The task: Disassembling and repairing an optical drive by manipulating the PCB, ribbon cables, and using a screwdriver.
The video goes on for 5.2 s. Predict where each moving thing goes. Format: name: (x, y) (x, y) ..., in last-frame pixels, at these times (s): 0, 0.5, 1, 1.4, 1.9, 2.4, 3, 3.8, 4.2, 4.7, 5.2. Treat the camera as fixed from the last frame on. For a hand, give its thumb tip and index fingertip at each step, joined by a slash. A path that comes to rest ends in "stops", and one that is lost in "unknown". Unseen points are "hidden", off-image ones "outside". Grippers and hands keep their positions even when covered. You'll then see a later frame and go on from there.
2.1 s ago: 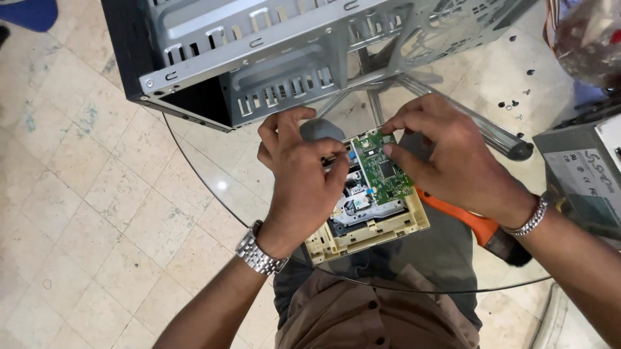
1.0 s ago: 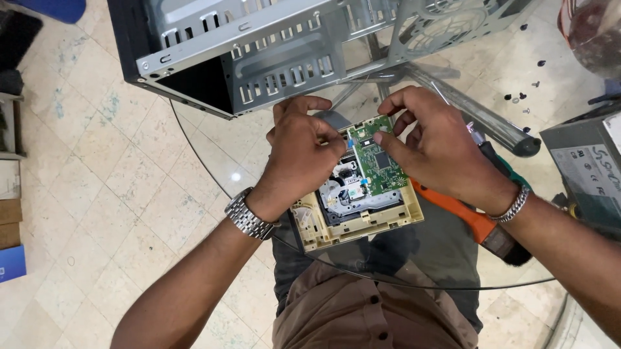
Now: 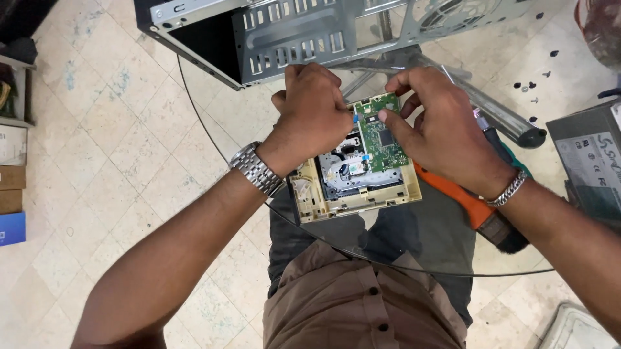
left hand: (336, 117)/(349, 129) (337, 115)/(343, 127) (341, 113)/(343, 121) (341, 111)/(346, 119) (351, 110)/(347, 126) (344, 110)/(347, 124) (335, 123)/(346, 122) (352, 110)/(348, 123) (353, 111)/(347, 123) (349, 111)/(348, 129) (342, 105)/(342, 110)
right hand: (385, 114)/(391, 95) (384, 114)/(385, 91) (382, 114)/(381, 98) stops

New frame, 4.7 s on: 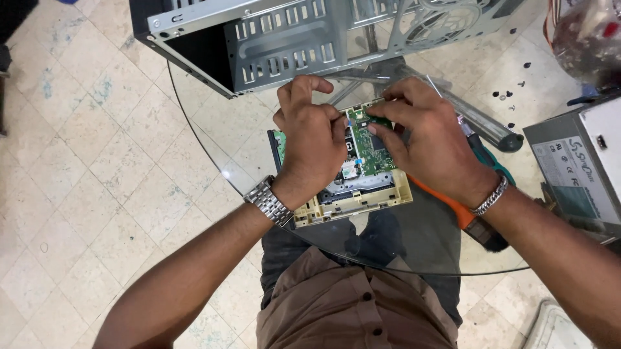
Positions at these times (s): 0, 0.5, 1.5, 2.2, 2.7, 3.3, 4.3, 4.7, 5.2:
opened beige optical drive: (344, 167) (343, 168) (351, 172) (352, 176) (351, 177) (350, 177) (323, 148) stops
green-handled screwdriver: (471, 139) (471, 139) (471, 139) (471, 139) (471, 139) (471, 139) (489, 144) (483, 154) (506, 162)
long white ribbon cable with blue tip: (346, 123) (335, 127) (306, 116) stops
left hand: (341, 119)/(341, 137) (336, 114)/(335, 118) (287, 219)/(273, 128) (293, 223)/(307, 154) (300, 226)/(307, 155) (312, 222)/(308, 151) (344, 179)/(333, 149) (430, 147)/(406, 164) (421, 148)/(411, 161)
right hand: (371, 128)/(370, 109) (382, 125)/(375, 108) (397, 195)/(399, 183) (330, 198)/(340, 171) (336, 201)/(353, 176) (342, 208)/(358, 175) (500, 168)/(507, 152) (505, 174)/(496, 158) (533, 185)/(524, 166)

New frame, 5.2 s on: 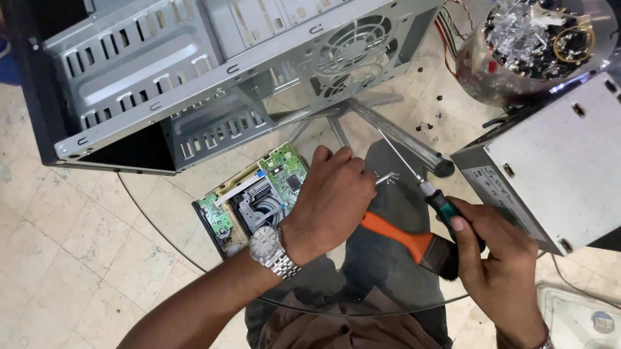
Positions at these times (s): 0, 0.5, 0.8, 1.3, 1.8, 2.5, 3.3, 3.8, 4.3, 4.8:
green-handled screwdriver: (435, 199) (440, 194) (437, 195) (439, 195) (438, 195) (438, 193) (438, 194) (432, 199) (493, 277) (447, 300)
small silver screw: hidden hidden hidden hidden hidden hidden hidden (350, 196) (296, 309) (246, 313)
left hand: (363, 191)/(354, 208) (375, 183)/(375, 192) (383, 179)/(372, 193) (394, 186)/(379, 187) (373, 179)/(371, 174) (370, 185)/(366, 177) (390, 183)/(372, 194) (349, 205)/(350, 196) (290, 308)/(295, 300) (249, 312)/(253, 299)
right hand: (460, 221)/(450, 201) (464, 216)/(454, 199) (465, 215)/(454, 200) (466, 216)/(456, 199) (466, 216)/(455, 199) (464, 214)/(458, 199) (465, 214)/(457, 199) (463, 221)/(460, 204) (564, 291)/(547, 257) (514, 284)/(488, 272)

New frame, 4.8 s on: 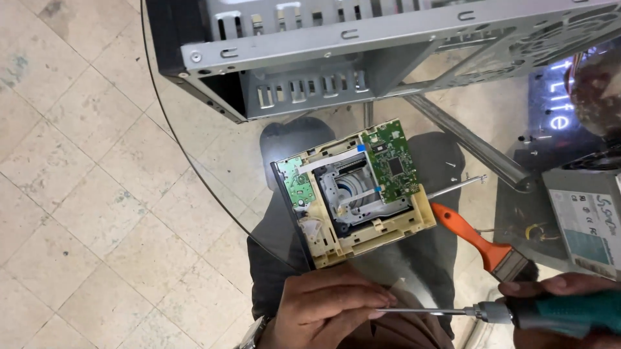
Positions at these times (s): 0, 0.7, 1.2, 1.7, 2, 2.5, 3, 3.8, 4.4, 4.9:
green-handled screwdriver: (519, 312) (534, 303) (514, 288) (515, 251) (468, 244) (454, 232) (460, 232) (441, 237) (448, 257) (481, 263)
small silver screw: (379, 310) (373, 286) (370, 288) (381, 233) (363, 226) (353, 225) (358, 225) (354, 223) (369, 222) (389, 226)
left hand: (381, 309)/(390, 296) (369, 291)/(375, 278) (363, 297)/(367, 283) (345, 273)/(330, 246) (357, 275)/(337, 231) (350, 270)/(336, 227) (350, 270)/(335, 226) (353, 269)/(337, 225) (348, 259)/(333, 228) (339, 247)/(332, 224)
right hand: (600, 311)/(561, 292) (565, 274)/(520, 279) outside/(616, 250) (579, 267)/(536, 237) (495, 246)/(487, 235) (481, 229)/(471, 230) (480, 235)/(483, 216) (450, 237)/(458, 229) (513, 251)/(514, 238) unknown

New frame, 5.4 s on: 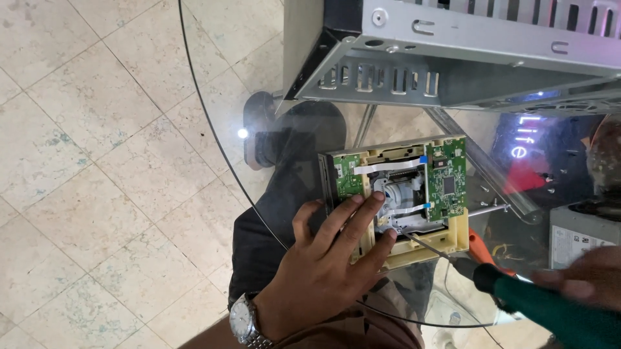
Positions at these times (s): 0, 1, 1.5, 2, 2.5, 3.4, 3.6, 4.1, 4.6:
green-handled screwdriver: (500, 285) (497, 287) (487, 287) (527, 294) (558, 301) (577, 322) (572, 310) (571, 309) (573, 287)
left hand: (388, 259)/(391, 236) (388, 260)/(391, 237) (392, 269)/(390, 238) outside/(491, 263) (522, 323)/(530, 266) (566, 335)/(537, 262) (567, 346)/(521, 265) (560, 336)/(521, 262) (540, 312)/(534, 251)
right hand: (551, 284)/(515, 270) (553, 290)/(563, 256) (561, 333)/(532, 264) (564, 307)/(614, 231) outside/(593, 308) outside (509, 327)/outside outside (576, 331)/outside

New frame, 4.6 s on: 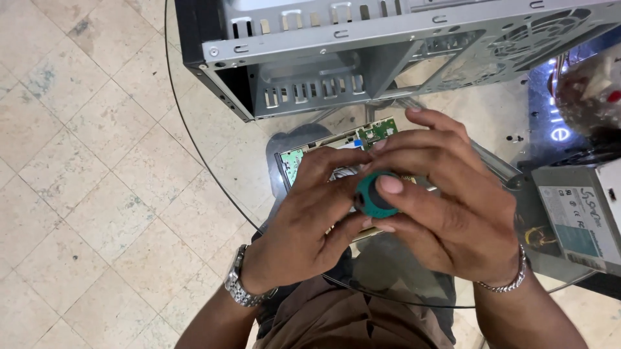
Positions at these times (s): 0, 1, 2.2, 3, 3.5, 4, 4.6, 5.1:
green-handled screwdriver: (376, 194) (395, 220) (451, 234) (601, 267) (607, 286) (578, 301) (539, 276) (513, 250)
small silver screw: hidden hidden hidden hidden hidden (458, 270) (389, 254) (368, 251)
left hand: (367, 220)/(376, 182) (372, 241)/(388, 200) (373, 246)/(382, 163) (444, 163)/(443, 170) (485, 172)/(476, 175) (454, 275)/(460, 258) (383, 265)/(388, 247) (364, 263)/(368, 248)
right hand: (378, 224)/(382, 184) (361, 268)/(397, 215) (423, 265)/(458, 226) (603, 291)/outside outside outside (608, 264)/(575, 259) (588, 266)/(566, 229)

